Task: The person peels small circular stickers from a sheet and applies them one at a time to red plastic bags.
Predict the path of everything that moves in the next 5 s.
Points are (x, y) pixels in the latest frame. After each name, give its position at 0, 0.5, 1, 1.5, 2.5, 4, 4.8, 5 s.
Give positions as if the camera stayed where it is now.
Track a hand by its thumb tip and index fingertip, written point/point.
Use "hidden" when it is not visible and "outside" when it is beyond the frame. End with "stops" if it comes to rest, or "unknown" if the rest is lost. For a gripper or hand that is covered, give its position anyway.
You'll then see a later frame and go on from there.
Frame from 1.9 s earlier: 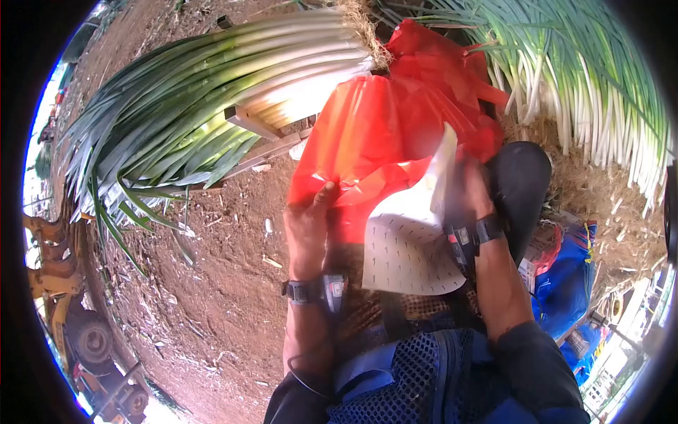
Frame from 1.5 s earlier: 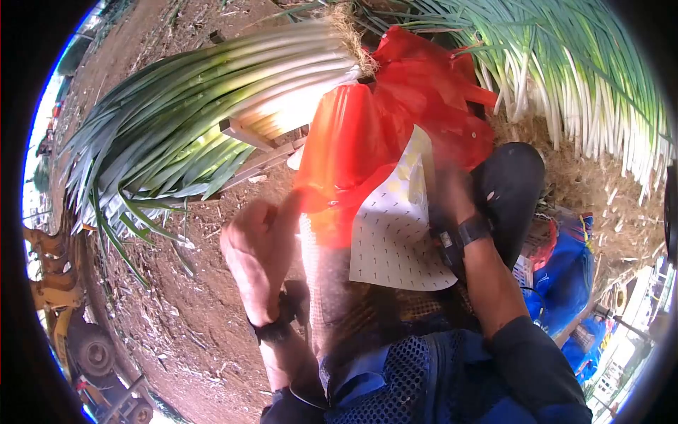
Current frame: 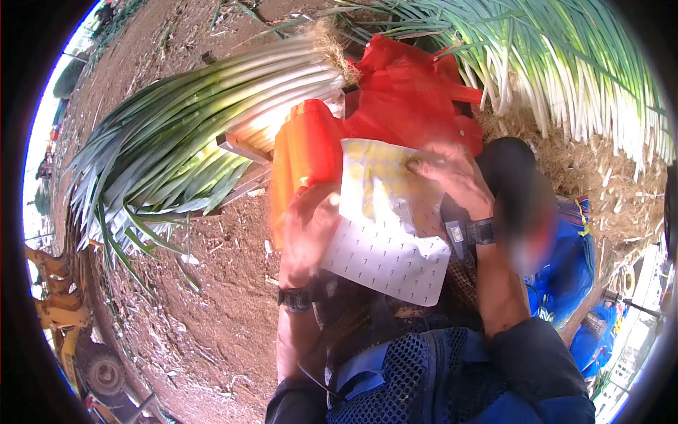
white and yellow sticker sheet: (388, 220) (375, 217) (383, 209) (379, 205) (367, 230) (379, 245) (379, 232) (378, 225)
stack of red plastic bags: (307, 159) (302, 142) (302, 147) (301, 149) (307, 157) (304, 167) (310, 198) (318, 152)
red plastic bag: hidden hidden hidden hidden hidden (276, 160) (312, 128) (397, 104)
small round sticker: hidden hidden hidden hidden (361, 212) (331, 161) hidden hidden
left hand: (347, 201)/(345, 190) (354, 215)/(348, 197) (354, 225)/(350, 198) (355, 226)/(354, 214) (359, 216)/(358, 191) (364, 233)/(365, 216) stops
right hand: (409, 165)/(414, 162) (393, 135)/(396, 145) (408, 114)/(404, 130) (400, 112)/(398, 128) (372, 210)/(374, 204) (349, 174)/(343, 167) (375, 110)/(380, 120) (421, 106)/(425, 116)

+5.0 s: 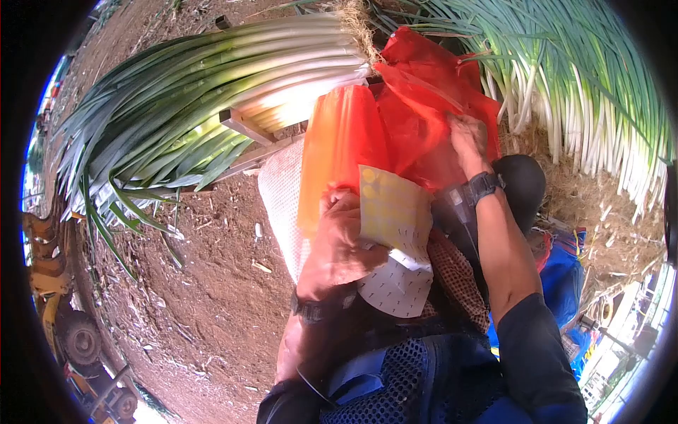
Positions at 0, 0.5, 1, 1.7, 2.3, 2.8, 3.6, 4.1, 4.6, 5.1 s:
white and yellow sticker sheet: (396, 242) (411, 231) (408, 225) (402, 218) (396, 241) (388, 243) (397, 237) (402, 240) (395, 241) (393, 244)
stack of red plastic bags: (339, 148) (343, 138) (348, 131) (351, 131) stops
left hand: (379, 247)/(388, 232) (383, 237)/(383, 214) (396, 246)/(389, 214) (380, 229)/(379, 207) (385, 231)/(380, 201) (380, 232)/(375, 199) (380, 232)/(373, 204) (383, 250)/(383, 223) (380, 242)/(374, 205) (372, 239)/(368, 207)
right hand: (447, 113)/(448, 123) (460, 126)/(455, 129) (445, 155)/(443, 155) (427, 150)/(426, 146) (407, 233)/(409, 223) (400, 228)/(405, 224) (414, 205)/(430, 164) (430, 182)/(426, 178) (428, 176)/(421, 173) (431, 176)/(422, 171)

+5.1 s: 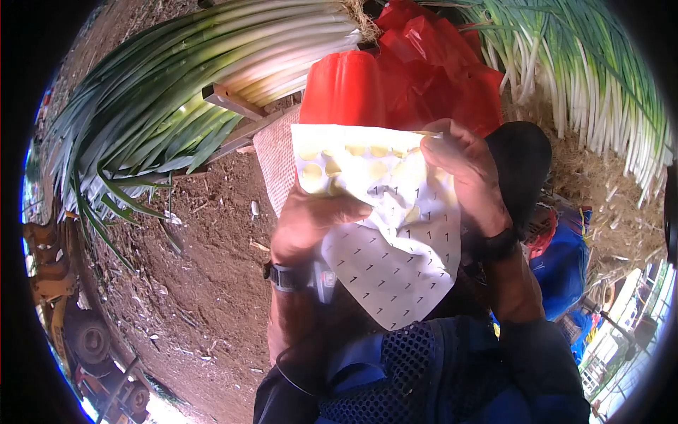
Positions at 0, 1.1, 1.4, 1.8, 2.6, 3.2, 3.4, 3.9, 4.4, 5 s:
white and yellow sticker sheet: (388, 216) (380, 213) (387, 215) (391, 216) (395, 223) (402, 235) (406, 240) (401, 241) (383, 249) (383, 249)
stack of red plastic bags: (341, 95) (337, 88) (336, 98) (335, 113) (327, 121) (328, 127) (320, 188) hidden hidden hidden
red plastic bag: hidden hidden hidden hidden (308, 110) (320, 124) (324, 129) (330, 123) (315, 128) (302, 113)
left hand: (365, 211)/(360, 176) (363, 205)/(355, 167) (374, 201)/(368, 171) (379, 202)/(379, 173) (383, 209)/(384, 199) (386, 233)/(396, 228) (391, 246)/(400, 238) (391, 231)/(383, 201) (313, 157)/(320, 163) (319, 148)/(324, 145)
right hand: (428, 139)/(419, 135) (411, 150)/(417, 132) (407, 189)/(419, 179) (410, 180)/(413, 178) (364, 146)/(364, 134) (368, 154)/(381, 139) (369, 141)/(378, 135) (376, 107)/(380, 111) (366, 141)/(377, 131) (352, 155)/(357, 146)

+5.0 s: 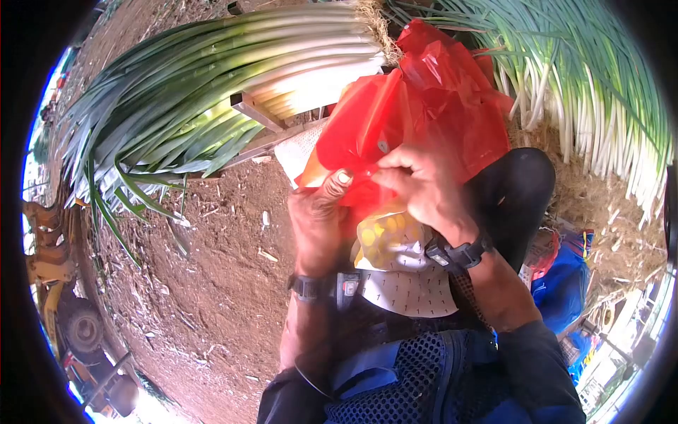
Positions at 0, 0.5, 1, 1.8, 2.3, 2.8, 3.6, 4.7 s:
white and yellow sticker sheet: (403, 265) (403, 265) (419, 237) (419, 242) (409, 226) (403, 231) (393, 235) (405, 255)
stack of red plastic bags: hidden (365, 143) (356, 149) (370, 131) (373, 106) (370, 115) (369, 118) (354, 150)
red plastic bag: (360, 138) (457, 106) (469, 102) stops
small round sticker: hidden hidden hidden hidden hidden hidden (396, 211) (385, 160)
left hand: (352, 166)/(354, 164) (357, 179)/(352, 187) (334, 180)/(336, 189) (388, 204)/(394, 189) (395, 224)/(391, 205) (388, 220)/(384, 200) (387, 214)/(388, 194) (398, 259)/(407, 239)
right hand: (377, 174)/(381, 167) (468, 133)/(460, 134) (425, 164)/(422, 154) (413, 169)/(417, 173) (390, 137)/(398, 136) (377, 145)/(389, 148) (407, 208)/(410, 206) (400, 184)/(396, 170)

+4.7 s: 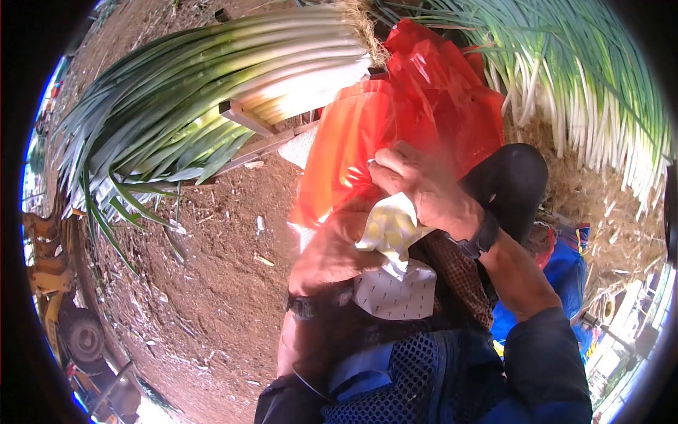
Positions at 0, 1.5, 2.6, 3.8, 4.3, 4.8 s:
white and yellow sticker sheet: (394, 257) (396, 228) (396, 219) (386, 212) (385, 211) (400, 198)
stack of red plastic bags: (339, 154) (368, 116) (371, 110) (358, 104) (359, 102) (333, 134)
red plastic bag: (347, 146) (444, 96) stops
left hand: (387, 260)/(395, 240) (375, 229)/(364, 191) (396, 220)/(380, 184) (383, 205)/(364, 165) (381, 208)/(365, 174) (344, 201)/(347, 179)
right hand: (388, 185)/(383, 172) (450, 137)/(439, 135) (406, 152)/(411, 151) (406, 177)/(388, 180) (408, 180)/(392, 182) (435, 153)/(423, 151)

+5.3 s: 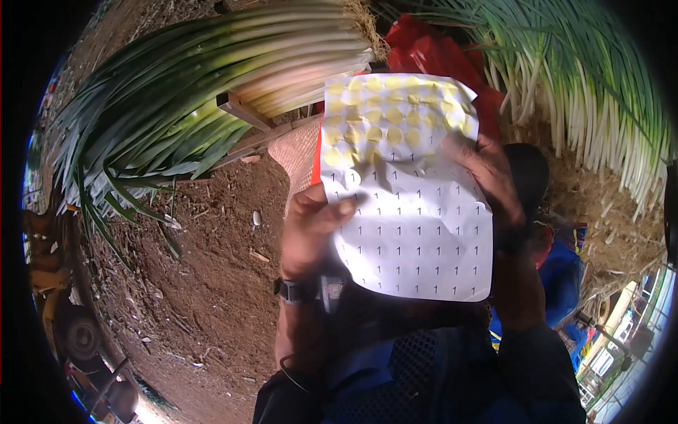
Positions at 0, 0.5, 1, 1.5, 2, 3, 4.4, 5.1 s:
white and yellow sticker sheet: (407, 189) (392, 212) (393, 220) (417, 240) (412, 239) (420, 250) (400, 260) (413, 229)
stack of red plastic bags: (317, 159) (317, 159) (317, 159) (349, 139) (347, 137) (342, 206) hidden (359, 150)
red plastic bag: hidden hidden hidden (351, 137) (351, 136) (358, 135) (351, 121) (438, 95)
small round sticker: hidden (373, 185) (398, 189) (400, 136) (369, 146) (380, 122) (375, 120) hidden
left hand: (342, 202)/(348, 188) (373, 208)/(373, 194) (380, 218)/(386, 199) (386, 237)/(404, 226) (388, 237)/(403, 227) (390, 258)/(404, 240) (339, 146)/(340, 146) (332, 179)/(331, 180)
right hand: (446, 137)/(440, 137) (393, 195)/(397, 190) (406, 189)/(408, 187) (406, 137)/(408, 137) (372, 147)/(386, 139) (393, 135)/(390, 129) (370, 166)/(375, 148) (441, 138)/(438, 135)

